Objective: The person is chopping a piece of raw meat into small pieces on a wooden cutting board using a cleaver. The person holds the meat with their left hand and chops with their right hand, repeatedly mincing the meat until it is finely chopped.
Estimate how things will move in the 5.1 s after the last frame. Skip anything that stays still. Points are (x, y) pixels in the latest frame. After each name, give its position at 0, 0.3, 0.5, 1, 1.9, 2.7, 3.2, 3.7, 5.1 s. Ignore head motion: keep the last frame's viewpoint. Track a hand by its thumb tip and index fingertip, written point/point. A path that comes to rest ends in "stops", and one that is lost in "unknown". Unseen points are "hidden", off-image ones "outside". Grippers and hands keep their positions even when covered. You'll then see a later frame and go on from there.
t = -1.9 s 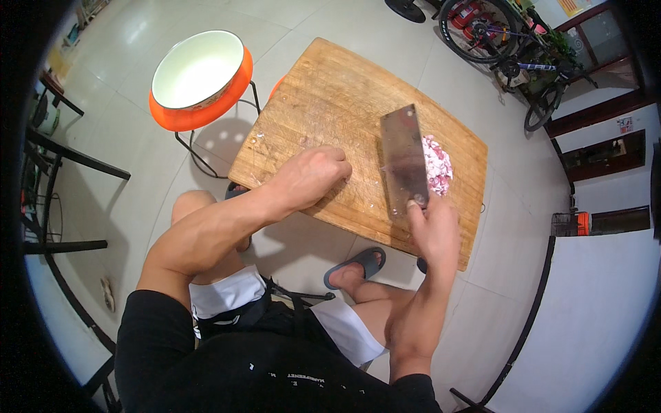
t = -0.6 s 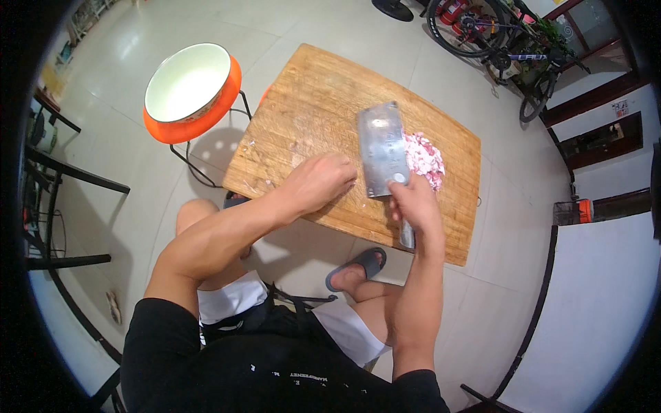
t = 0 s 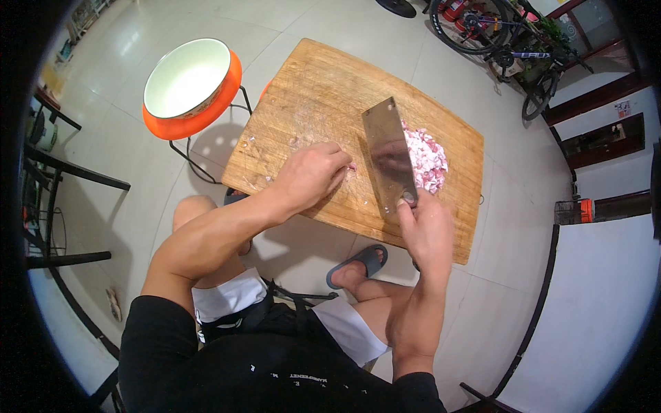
steel cleaver: (393, 165) (376, 171) (371, 173) (367, 156) (454, 169) (404, 159) (435, 159) (391, 161) (437, 165)
pile of diced raw meat: (426, 161) (426, 161) (426, 161) (426, 161) (426, 161) (393, 158) (386, 158) (375, 155) (389, 165)
left hand: (345, 172)/(345, 168) (349, 172)/(345, 167) (349, 171)/(345, 167) (352, 175)/(346, 170) (357, 167)/(352, 163) (365, 179)/(359, 171) (361, 177)/(352, 168) (363, 177)/(350, 168) (403, 158)/(401, 143)
right hand: (403, 201)/(411, 204) (391, 206)/(398, 211) (385, 209)/(394, 213) (381, 193)/(388, 198) (453, 196)/(452, 204) (404, 195)/(406, 197) (435, 192)/(441, 193) (386, 199)/(398, 188) (433, 189)/(426, 201)

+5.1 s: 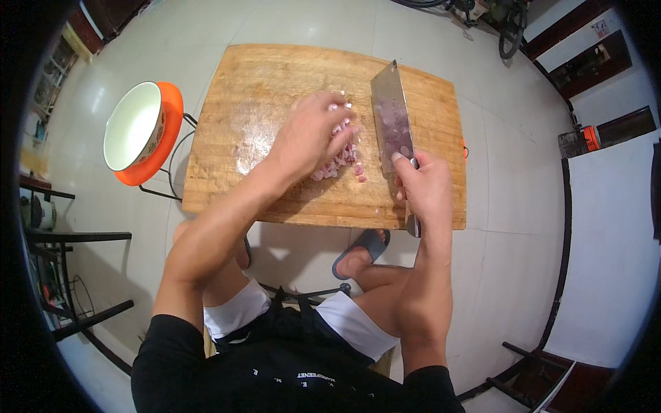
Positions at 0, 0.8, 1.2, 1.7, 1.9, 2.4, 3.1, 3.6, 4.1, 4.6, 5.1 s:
steel cleaver: (395, 128) (390, 127) (389, 132) (385, 136) (383, 139) (380, 143) (383, 130) (390, 129) (368, 127) (362, 128) (371, 118)
pile of diced raw meat: (341, 145) (330, 148) (337, 143) (309, 118) (306, 119) (306, 131) (306, 126) (308, 119) (334, 142) (322, 143) (319, 140)
left hand: (353, 133)/(347, 117) (349, 108)/(346, 96) (354, 170)/(358, 147) (357, 148)/(357, 134) (356, 149)/(356, 133) (357, 146)/(352, 141) (360, 163)/(355, 147) (361, 153)/(355, 134) (331, 156)/(335, 123) (310, 169)/(323, 118) (302, 159)/(315, 112)
right hand: (396, 156)/(394, 171) (396, 158)/(397, 173) (398, 165)/(403, 176) (393, 170)/(399, 184) (392, 173)/(399, 185) (391, 170)/(398, 188) (394, 155)/(395, 178) (401, 161)/(402, 179) (384, 157)/(393, 173) (374, 164)/(376, 171) (383, 152)/(382, 162)

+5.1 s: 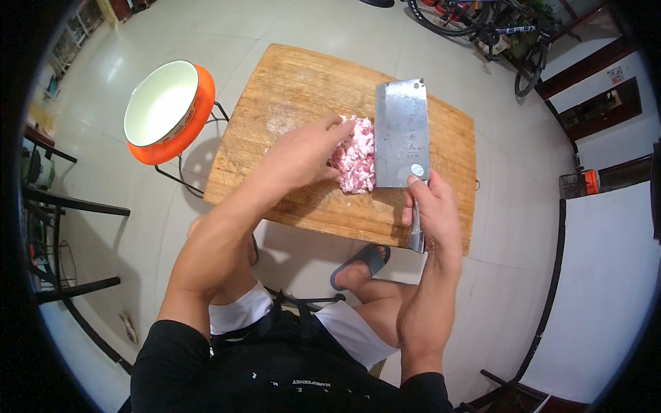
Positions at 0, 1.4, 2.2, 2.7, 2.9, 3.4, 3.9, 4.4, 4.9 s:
steel cleaver: (403, 142) (386, 164) (417, 126) (376, 130) (381, 142) (399, 181) (371, 170) (407, 160) (433, 158)
left hand: (331, 169)/(351, 128) (315, 161)/(307, 149) (334, 171)/(313, 157) (324, 166)/(304, 156) (319, 166)/(299, 155) (310, 155)/(292, 148) (300, 150)/(283, 144) (303, 148)/(293, 139) (344, 152)/(343, 134)
right hand: (409, 176)/(406, 184) (400, 182)/(405, 200) (431, 166)/(438, 159) (413, 148)/(410, 138) (420, 163)/(414, 153) (444, 198)/(443, 190) (414, 183)/(408, 163) (441, 175)/(438, 163) (436, 190)/(437, 184)

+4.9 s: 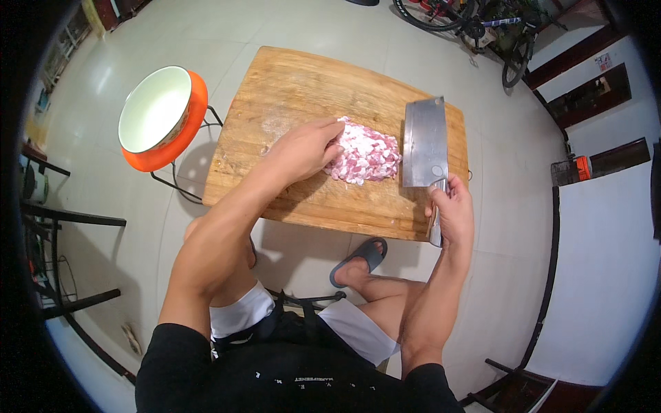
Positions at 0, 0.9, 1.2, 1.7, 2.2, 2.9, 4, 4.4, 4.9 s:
steel cleaver: (426, 150) (409, 130) (398, 140) (409, 136) (393, 151) (395, 147) (401, 146) (409, 139) (401, 151)
left hand: (338, 149)/(336, 131) (323, 166)/(329, 142) (324, 168)/(332, 144) (329, 175)/(336, 153) stops
right hand: (430, 181)/(430, 175) (411, 179)/(401, 165) (406, 177)/(397, 164) (410, 176)/(395, 175) (402, 178)/(389, 177) (407, 177)/(396, 182) (416, 176)/(403, 188) (422, 177)/(408, 186) (413, 177)/(399, 186)

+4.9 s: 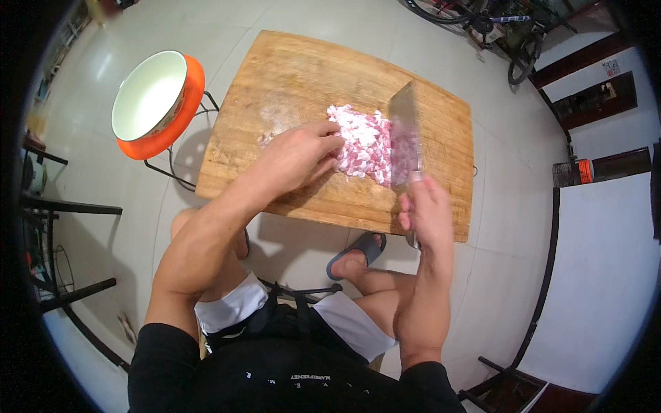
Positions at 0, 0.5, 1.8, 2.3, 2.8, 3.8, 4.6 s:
steel cleaver: (406, 144) (412, 140) (405, 141) (431, 134) (417, 145) (429, 143) (411, 142)
right hand: (417, 172)/(403, 180) (424, 172)/(409, 182) (418, 170)/(409, 183) (441, 172)/(427, 185) (432, 168)/(421, 186) (435, 171)/(422, 183) (426, 168)/(413, 186)

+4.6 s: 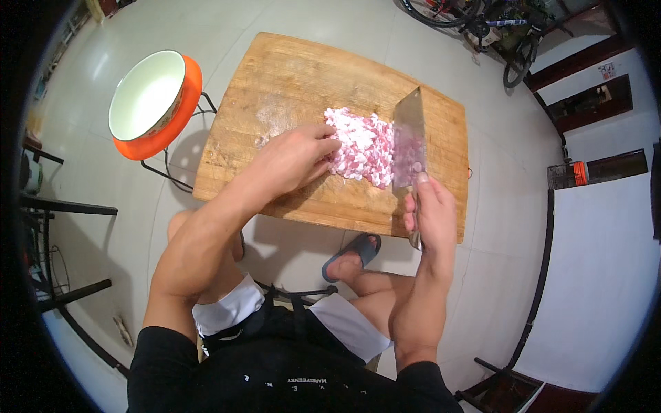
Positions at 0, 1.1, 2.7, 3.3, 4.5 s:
steel cleaver: (410, 146) (421, 142) (447, 148) (401, 143) (437, 151)
right hand: (424, 172)/(411, 189) (432, 176)/(419, 190) (444, 174)/(452, 168) (402, 185)/(413, 173) (442, 189)/(437, 181)

